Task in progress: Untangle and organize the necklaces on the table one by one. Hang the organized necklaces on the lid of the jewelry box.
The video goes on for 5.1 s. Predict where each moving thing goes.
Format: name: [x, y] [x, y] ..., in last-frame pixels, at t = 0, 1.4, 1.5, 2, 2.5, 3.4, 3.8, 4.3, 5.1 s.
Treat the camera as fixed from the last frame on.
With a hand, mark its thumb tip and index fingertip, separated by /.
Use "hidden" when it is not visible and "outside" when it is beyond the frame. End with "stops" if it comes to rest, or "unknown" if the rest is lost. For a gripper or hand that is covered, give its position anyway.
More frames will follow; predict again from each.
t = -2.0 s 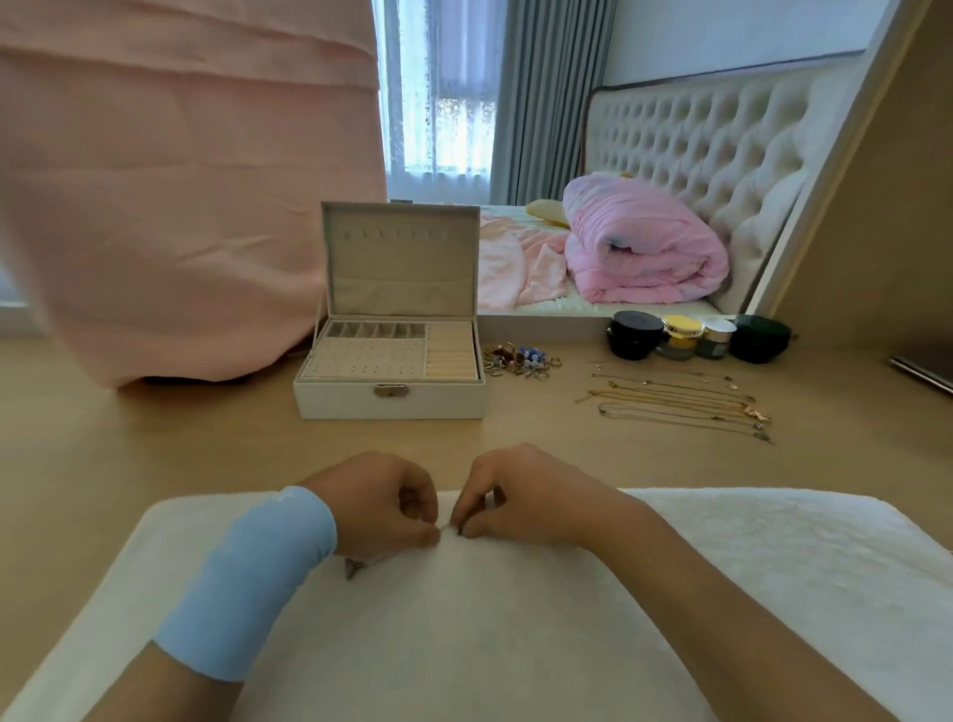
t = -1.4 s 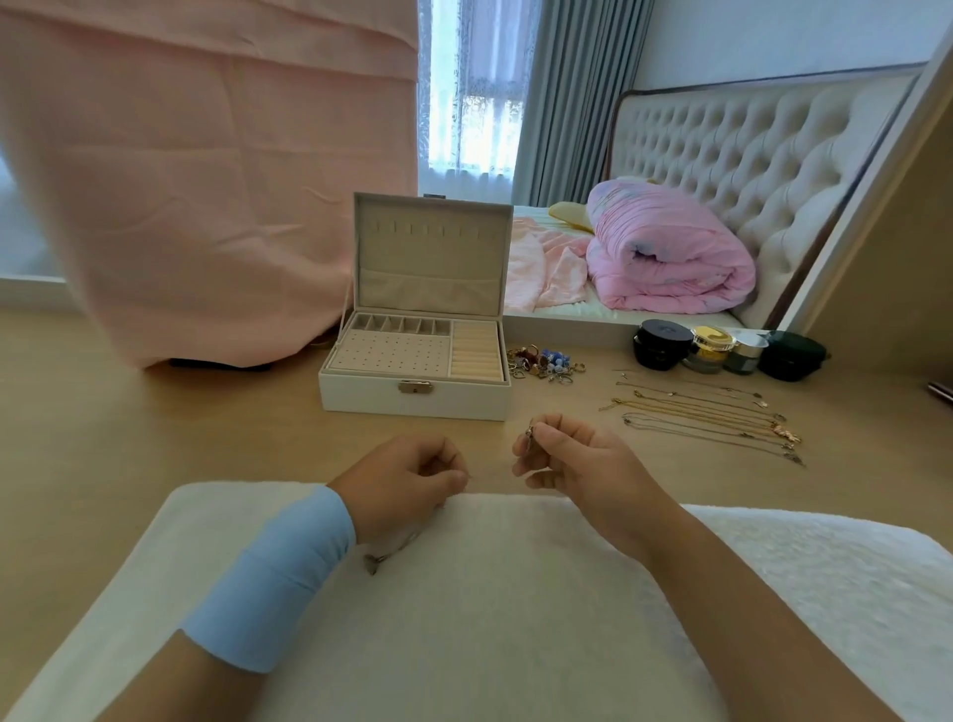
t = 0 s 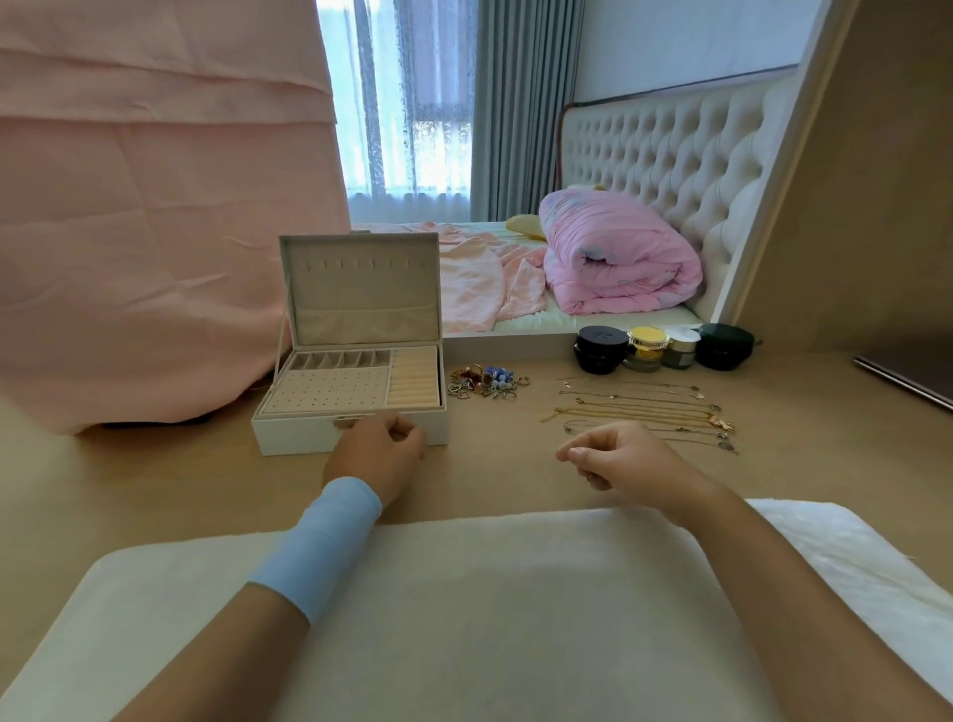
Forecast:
cream jewelry box: [359, 354] [359, 354] [359, 354] [359, 354] [363, 357] [435, 402] [443, 392] stops
silver necklace with small round pendant: hidden [637, 452] [642, 452] [642, 452] [642, 452] [642, 452] [642, 452] [642, 452] [606, 407]
left hand: [413, 430]/[423, 441] [593, 477]/[580, 438] [602, 472]/[588, 434] [494, 429]/[489, 379] [397, 432]/[387, 408] [498, 494]/[479, 421] [528, 439]/[504, 411] [572, 418]/[578, 414] [566, 380]/[567, 371]
right hand: [571, 452]/[558, 457] [657, 465]/[690, 436] [661, 463]/[694, 434] [523, 448]/[521, 400] [430, 438]/[414, 409] [497, 487]/[497, 444] [566, 409]/[556, 387] [575, 429]/[573, 433] [580, 350]/[569, 356]

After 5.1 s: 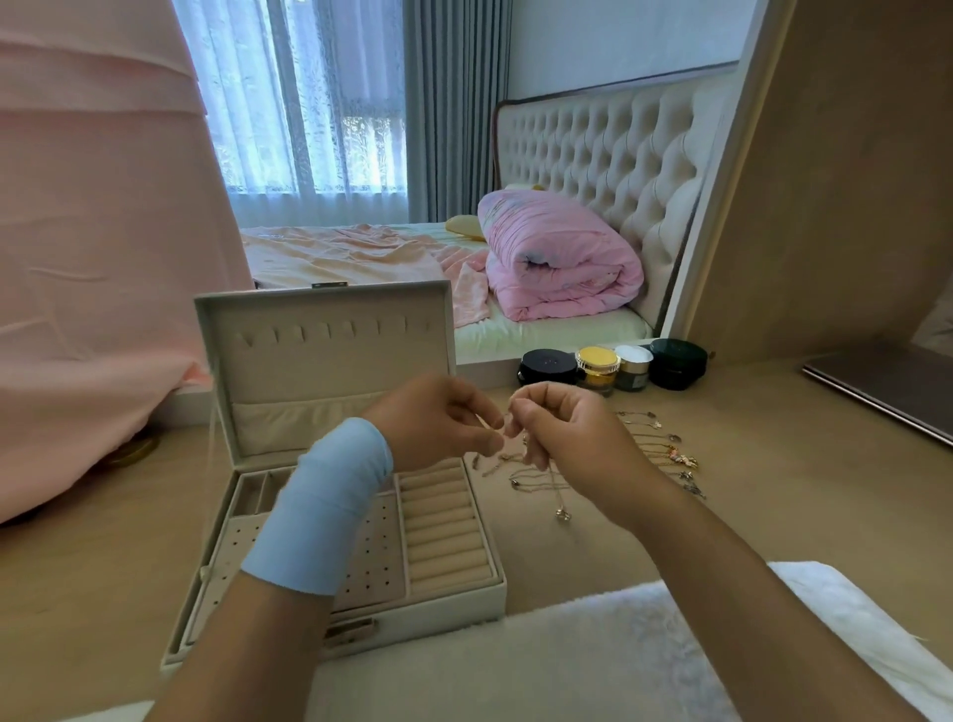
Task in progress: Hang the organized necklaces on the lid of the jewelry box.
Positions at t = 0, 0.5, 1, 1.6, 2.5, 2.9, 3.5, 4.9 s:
silver necklace with small round pendant: [552, 476] [454, 420] [399, 412] [395, 437] [404, 442] [402, 440] [404, 443] [418, 355]
left hand: [501, 442]/[502, 429] [385, 322]/[398, 332] [357, 348]/[360, 354] [357, 348]/[365, 342] [358, 332]/[359, 339] [359, 364]/[371, 362] [358, 336]/[368, 349] [405, 349]/[395, 381]
right hand: [517, 403]/[504, 410] [397, 341]/[394, 362] [388, 337]/[372, 347] [359, 377]/[341, 375] [357, 384]/[358, 385] [374, 370]/[364, 380] [379, 372]/[370, 370] [432, 345]/[432, 355]

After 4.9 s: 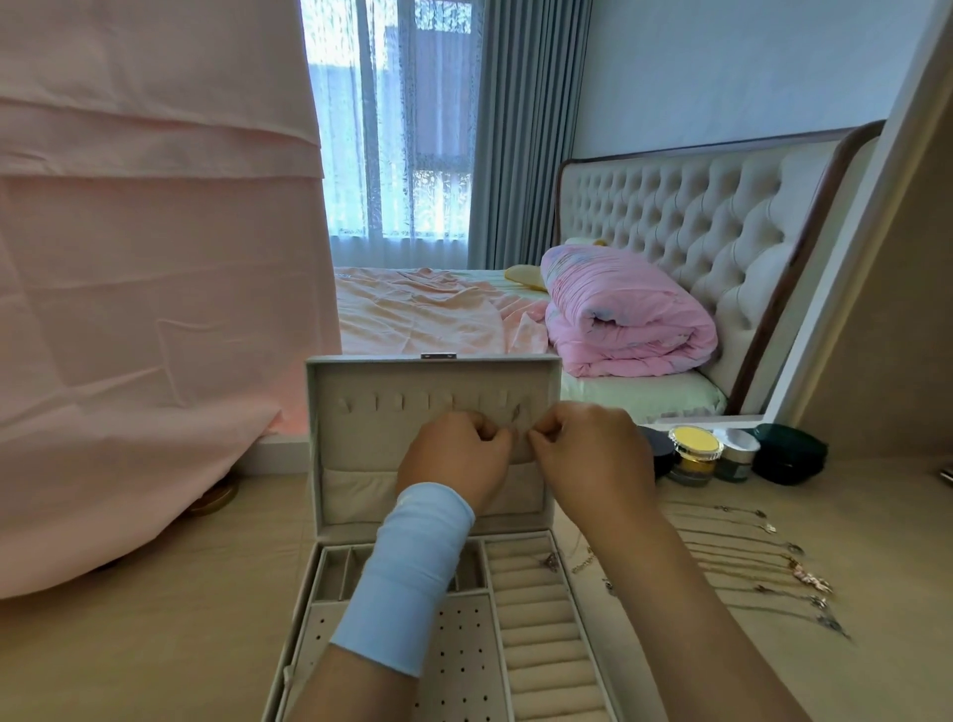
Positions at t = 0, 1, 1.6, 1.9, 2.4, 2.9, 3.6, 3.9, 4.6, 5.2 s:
silver necklace with small round pendant: [517, 432] [532, 445] [522, 438] [522, 451] [515, 430] stops
silver necklace with triangular pendant: [782, 612] [782, 612] [782, 612] [782, 612] [782, 612] [782, 612] [782, 612] [733, 630] [860, 655] [727, 603]
left hand: [507, 428]/[495, 461] [560, 495]/[568, 488] [531, 471]/[536, 484] [507, 470]/[500, 454] [510, 494]/[497, 476] [518, 477]/[514, 452] [635, 573]/[645, 570] [630, 580]/[630, 580] [634, 516]/[643, 531] [574, 478]/[581, 473]
right hand: [535, 425]/[533, 434] [537, 450]/[536, 465] [512, 501]/[519, 521] [546, 445]/[543, 467] [523, 396]/[518, 409] [529, 470]/[510, 450] [662, 594]/[651, 591] [658, 601]/[650, 590] [659, 523]/[652, 551] [636, 445]/[623, 471]

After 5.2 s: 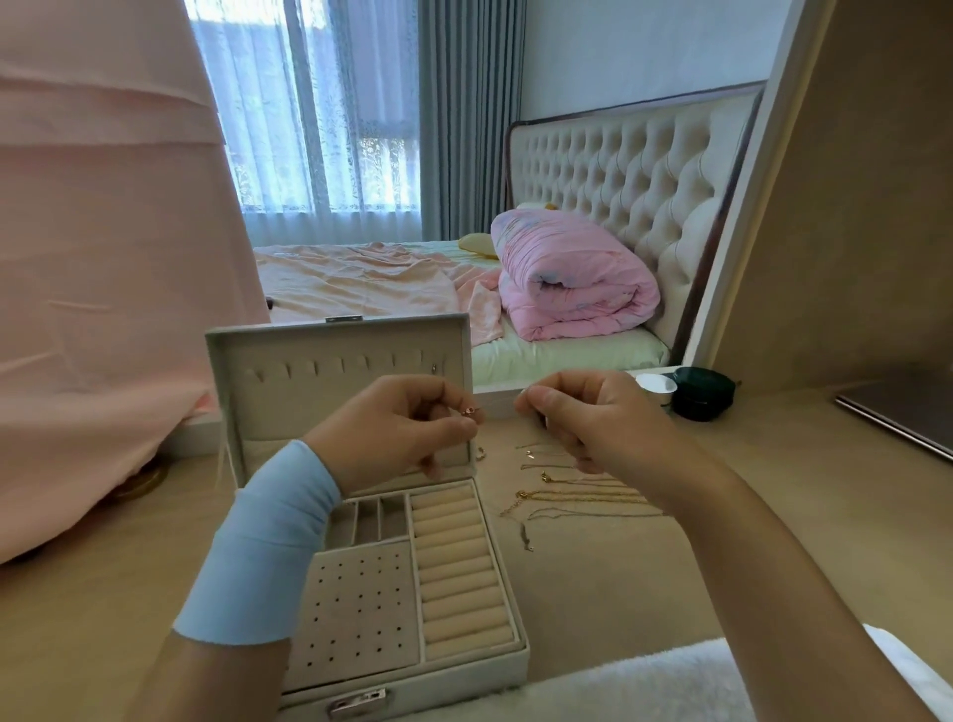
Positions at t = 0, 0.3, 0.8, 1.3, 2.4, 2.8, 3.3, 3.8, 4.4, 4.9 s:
silver necklace with triangular pendant: [521, 499] [445, 475] [402, 426] [413, 446] [408, 416] [418, 422] [412, 422] [410, 407] [410, 388] [415, 382]
left hand: [474, 424]/[481, 419] [411, 376]/[408, 388] [367, 355]/[368, 386] [379, 378]/[372, 408] [409, 428]/[421, 439] [423, 417]/[418, 417] [438, 425]/[443, 433] [400, 430]/[405, 416] [403, 442]/[402, 434] [477, 417]/[478, 409]
right hand: [530, 388]/[517, 414] [468, 375]/[467, 382] [423, 332]/[426, 338] [435, 383]/[434, 389] [418, 396]/[397, 446] [439, 397]/[424, 414] [436, 464]/[417, 463] [423, 414]/[420, 432] [412, 421]/[402, 417] [510, 444]/[502, 440]

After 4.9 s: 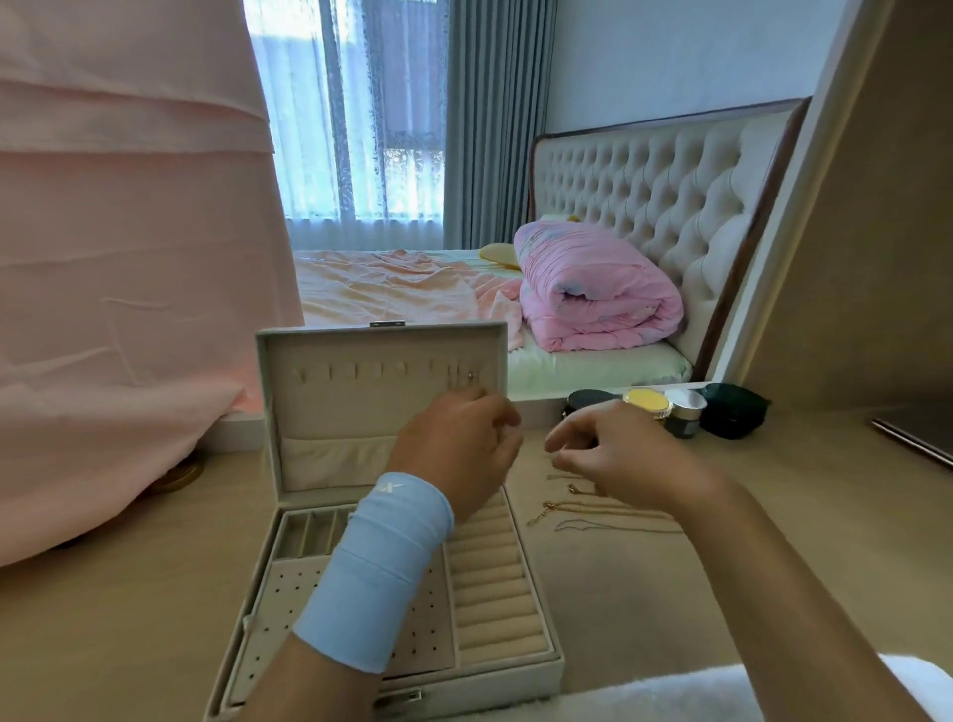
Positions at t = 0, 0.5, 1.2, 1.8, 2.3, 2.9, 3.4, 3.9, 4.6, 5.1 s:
thin silver necklace with small charm: [618, 527] [594, 526] [647, 536] [596, 516] [500, 486] [427, 431] [421, 435] [426, 430] [429, 433] [426, 411]
left hand: [522, 425]/[520, 417] [583, 506]/[582, 502] [591, 478]/[588, 495] [543, 439]/[551, 441] [491, 385]/[472, 392] [399, 361]/[391, 384] [396, 389]/[385, 414] [422, 456]/[430, 455] [440, 421]/[445, 428] [423, 435]/[425, 413]
right hand: [551, 454]/[541, 450] [604, 523]/[592, 523] [591, 488]/[589, 499] [578, 423]/[570, 435] [548, 389]/[543, 400] [452, 344]/[457, 353] [445, 396]/[447, 406] [432, 413]/[415, 430] [451, 447]/[425, 438] [437, 412]/[427, 423]

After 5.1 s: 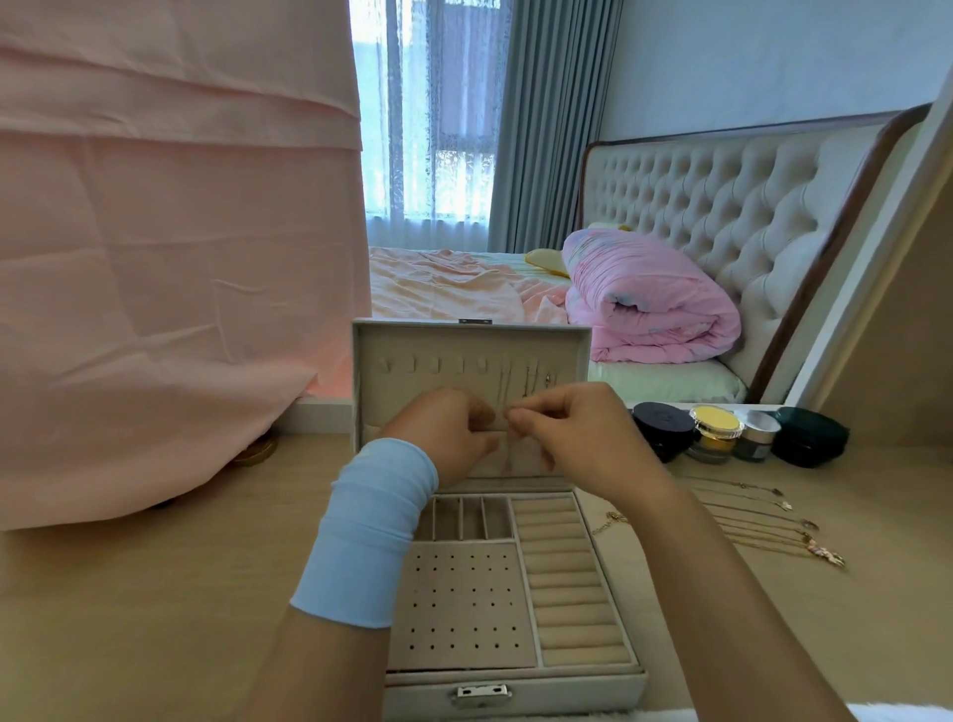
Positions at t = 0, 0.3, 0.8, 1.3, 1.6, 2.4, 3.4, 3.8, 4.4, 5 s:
gold necklace with large pendant: [774, 545] [774, 545] [774, 545] [774, 545] [695, 525] [805, 496] [606, 496] [511, 503] [499, 502] [481, 478]
left hand: [497, 433]/[495, 412] [485, 449]/[489, 433] [491, 450]/[487, 429] [627, 477]/[639, 472] [632, 506]/[635, 509] [664, 444]/[675, 456] [490, 413]/[483, 422] [488, 393]/[478, 410] [448, 377]/[430, 399] [449, 374]/[432, 415]
right hand: [514, 411]/[504, 422] [521, 361]/[512, 366] [507, 433]/[494, 420] [642, 500]/[628, 494] [654, 519]/[640, 520] [690, 439]/[683, 448] [559, 384]/[552, 396] [502, 418]/[490, 420] [498, 378]/[491, 388] [494, 359]/[493, 365]

